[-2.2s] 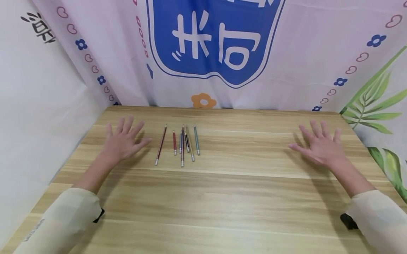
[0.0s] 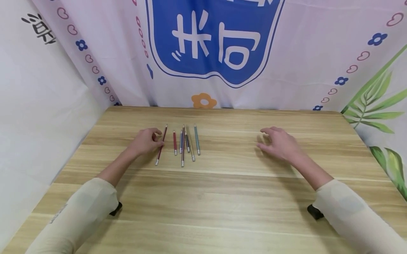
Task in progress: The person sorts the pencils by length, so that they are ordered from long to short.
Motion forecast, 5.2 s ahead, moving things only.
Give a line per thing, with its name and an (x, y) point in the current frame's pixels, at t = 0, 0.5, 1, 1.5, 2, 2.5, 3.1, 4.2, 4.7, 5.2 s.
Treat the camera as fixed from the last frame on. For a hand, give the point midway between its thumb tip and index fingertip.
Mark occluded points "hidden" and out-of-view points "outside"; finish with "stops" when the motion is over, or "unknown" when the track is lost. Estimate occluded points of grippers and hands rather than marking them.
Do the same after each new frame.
right hand: (254, 137) (247, 138) (237, 139) (230, 140) (220, 140) (210, 140) (196, 142) (174, 152) (174, 156) (177, 157)

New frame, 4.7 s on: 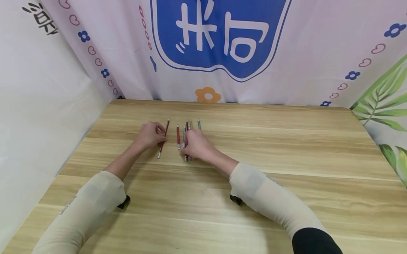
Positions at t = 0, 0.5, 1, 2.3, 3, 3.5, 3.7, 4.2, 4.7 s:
long red striped pencil: (163, 138) (164, 138) (164, 138) (170, 137) (174, 137) (177, 137) (178, 137) (181, 136) (184, 136)
long red striped pencil: (186, 140) (187, 140) (188, 140) (201, 134) (213, 136) (221, 134) (224, 135) (229, 135) (235, 136)
left hand: (161, 136) (161, 135) (161, 135) (167, 134) (171, 135) (173, 134) (174, 134) (178, 134) (181, 133)
right hand: (177, 151) (180, 152) (181, 154) (197, 144) (209, 146) (217, 146) (220, 146) (225, 146) (230, 145)

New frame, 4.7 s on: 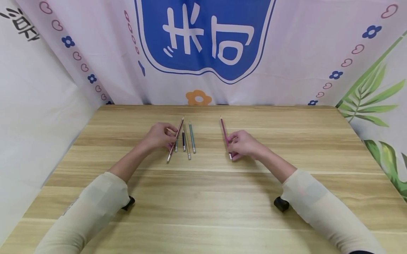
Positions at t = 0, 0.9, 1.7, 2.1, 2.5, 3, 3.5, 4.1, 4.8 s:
long red striped pencil: (176, 140) (184, 139) (190, 136) (200, 136) (209, 136) (221, 137) (229, 137) (234, 139) (239, 140)
long red striped pencil: (226, 138) (236, 137) (254, 137) (268, 137) (276, 138) (286, 139) (294, 139) (300, 141) (300, 142)
left hand: (172, 137) (180, 136) (187, 134) (196, 134) (205, 133) (218, 134) (225, 136) (230, 137) (235, 138)
right hand: (221, 147) (232, 146) (248, 146) (262, 145) (269, 146) (280, 146) (289, 147) (294, 148) (294, 145)

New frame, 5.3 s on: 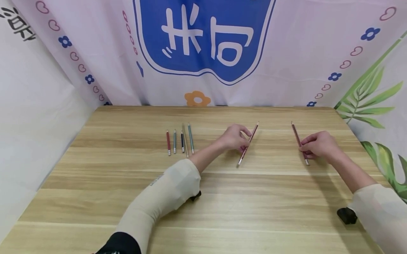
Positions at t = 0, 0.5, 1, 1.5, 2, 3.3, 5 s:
long red striped pencil: (248, 145) (257, 145) (270, 147) (278, 147) (283, 148) hidden (291, 144)
left hand: (245, 141) (253, 144) (266, 144) (273, 144) (279, 147) unknown

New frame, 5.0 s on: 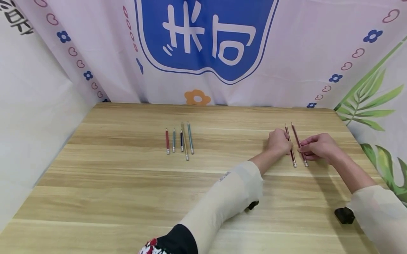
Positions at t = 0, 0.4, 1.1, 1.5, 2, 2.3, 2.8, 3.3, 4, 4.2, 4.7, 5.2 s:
left hand: (284, 144) (287, 142) (281, 139) (278, 138) (273, 140) (266, 139) (249, 138) (227, 135) (207, 136) (202, 136) (188, 140) (182, 148)
right hand: (292, 149) (293, 149) (293, 145) (288, 140) (277, 140) (271, 141) (266, 142) (259, 143) (243, 144) (240, 144) stops

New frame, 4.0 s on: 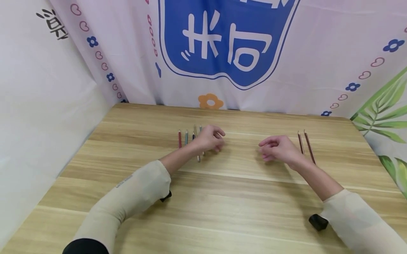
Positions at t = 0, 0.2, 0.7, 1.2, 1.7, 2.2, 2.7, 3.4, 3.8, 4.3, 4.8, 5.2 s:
left hand: (219, 139) (214, 138) (201, 142) (194, 149) (194, 153) (194, 155) (193, 155) (190, 149) (187, 147) stops
right hand: (254, 148) (252, 148) (249, 148) (251, 148) (240, 149) (230, 149) (222, 150) (198, 155) (191, 158) stops

